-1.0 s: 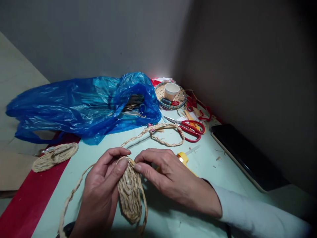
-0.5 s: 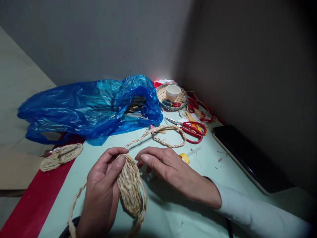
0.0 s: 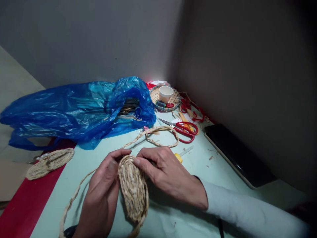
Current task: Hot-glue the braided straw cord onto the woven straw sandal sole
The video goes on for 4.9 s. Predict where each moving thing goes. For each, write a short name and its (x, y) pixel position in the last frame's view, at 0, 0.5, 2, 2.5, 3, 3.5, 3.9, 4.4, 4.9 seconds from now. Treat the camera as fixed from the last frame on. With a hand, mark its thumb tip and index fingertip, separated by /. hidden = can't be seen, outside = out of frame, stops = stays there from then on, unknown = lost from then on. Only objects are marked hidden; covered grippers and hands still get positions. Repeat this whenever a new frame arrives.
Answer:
woven straw sandal sole: (132, 188) (133, 184) (120, 180) (119, 182) (122, 178) (121, 171) (125, 169) (124, 164) (131, 179)
braided straw cord: (67, 210) (62, 212) (45, 230) outside (57, 234) (67, 218) (65, 213) (58, 219) (63, 226)
left hand: (124, 157)/(127, 153) (128, 160)/(125, 161) (112, 154)/(109, 156) (106, 153)/(109, 155) (115, 154)/(116, 156) (117, 154)/(112, 142) (119, 157)/(113, 150) (113, 158)/(106, 153) (124, 161)/(123, 150)
right hand: (134, 159)/(145, 173) (147, 136)/(137, 132) (140, 145)/(154, 160) (139, 146)/(138, 155) (137, 152)/(155, 167) (141, 144)/(140, 151) (151, 130)/(158, 145) (153, 140)/(154, 141) (157, 138)/(151, 147)

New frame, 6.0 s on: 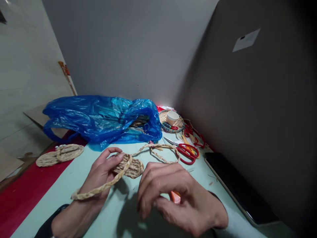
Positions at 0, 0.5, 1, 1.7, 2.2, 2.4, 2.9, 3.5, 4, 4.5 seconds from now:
woven straw sandal sole: (128, 166) (135, 181) (147, 199) (146, 212) (147, 196) (136, 171) (128, 159) (127, 173) (130, 166) (137, 168)
braided straw cord: (75, 196) (105, 177) (128, 124) (122, 151) (121, 144) (124, 130) (119, 123) (115, 123) (122, 124) (128, 128)
yellow hot glue gun: (175, 196) (175, 196) (175, 196) (175, 196) (175, 196) (175, 196) (173, 182) (208, 160) (172, 144) (173, 154)
left hand: (128, 155)/(121, 152) (141, 166)/(137, 159) (147, 172)/(146, 170) (147, 178)/(149, 181) (144, 169)/(143, 166) (135, 156)/(131, 151) (125, 145)/(122, 143) (127, 151)/(123, 147) (130, 150)/(124, 145) (132, 156)/(125, 149)
right hand: (149, 197)/(149, 224) (145, 174)/(138, 178) (159, 144)/(158, 148) (145, 160)/(151, 174) (152, 155)/(142, 150) (158, 152)/(148, 149) (182, 198)/(189, 197) (199, 175)/(197, 181) (162, 154)/(163, 156) (156, 173)/(161, 165)

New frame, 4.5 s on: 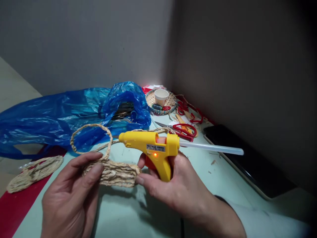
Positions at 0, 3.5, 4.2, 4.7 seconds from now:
woven straw sandal sole: (116, 174) (113, 201) (111, 199) (109, 197)
braided straw cord: (89, 126) (85, 131) stops
yellow hot glue gun: (155, 147) hidden (161, 163) (167, 164)
left hand: (102, 163)/(95, 154) (96, 165)/(97, 167) (95, 164)/(95, 167) (95, 167)/(91, 166)

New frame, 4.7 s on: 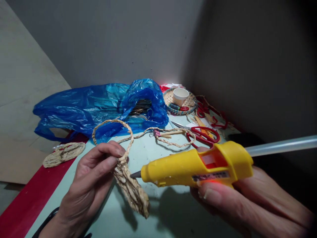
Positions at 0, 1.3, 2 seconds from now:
woven straw sandal sole: (131, 188) (126, 182) (124, 181)
left hand: (120, 157)/(115, 155) (118, 154)/(110, 152) (114, 152)/(107, 150)
right hand: (197, 189)/(192, 189) (199, 184)/(180, 174) (202, 182)/(169, 161)

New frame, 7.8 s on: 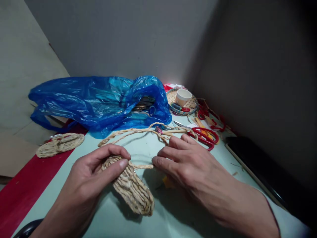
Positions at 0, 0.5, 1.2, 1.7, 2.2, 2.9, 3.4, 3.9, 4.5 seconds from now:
woven straw sandal sole: (131, 187) (132, 189) (130, 181) (135, 188) (132, 184) (133, 184) (131, 178) (130, 178) (131, 171)
braided straw cord: (121, 132) (139, 127) (218, 146) (227, 188) (212, 181) (214, 186) (214, 189) (211, 190) (207, 191)
left hand: (129, 157)/(126, 159) (133, 158)/(129, 155) (126, 152)/(123, 150) (134, 157)/(130, 156) (131, 158)/(126, 156) (136, 158)/(130, 158) (133, 155)/(126, 154) (130, 155)/(124, 153) (130, 154)/(124, 151)
right hand: (158, 173)/(164, 180) (159, 154)/(160, 157) (161, 148)/(163, 158) (156, 167)/(143, 167) (148, 174)/(145, 176) (146, 181)/(145, 185) (154, 176)/(148, 187) unknown

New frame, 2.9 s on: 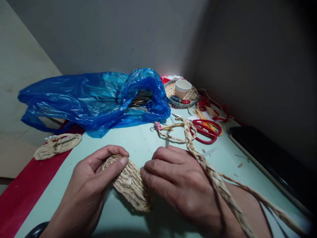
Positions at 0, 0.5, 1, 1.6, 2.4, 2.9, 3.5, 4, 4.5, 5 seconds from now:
woven straw sandal sole: (130, 183) (127, 177) (127, 177) (127, 170) (131, 170) (134, 171) (132, 173) (135, 176) stops
braided straw cord: (218, 182) (218, 186) (214, 187) (211, 188) (204, 190) (202, 193) (218, 198) (274, 169) (280, 167) (263, 171)
left hand: (131, 156)/(126, 156) (129, 153)/(123, 152) (126, 153)/(120, 151) (126, 152)/(120, 149) (129, 150)/(126, 150) (133, 154)/(129, 152) (138, 163)/(138, 154) (139, 168)/(137, 163) (137, 165)/(132, 165) (137, 164)/(135, 165)
right hand: (144, 179)/(143, 184) (151, 174)/(146, 186) unknown

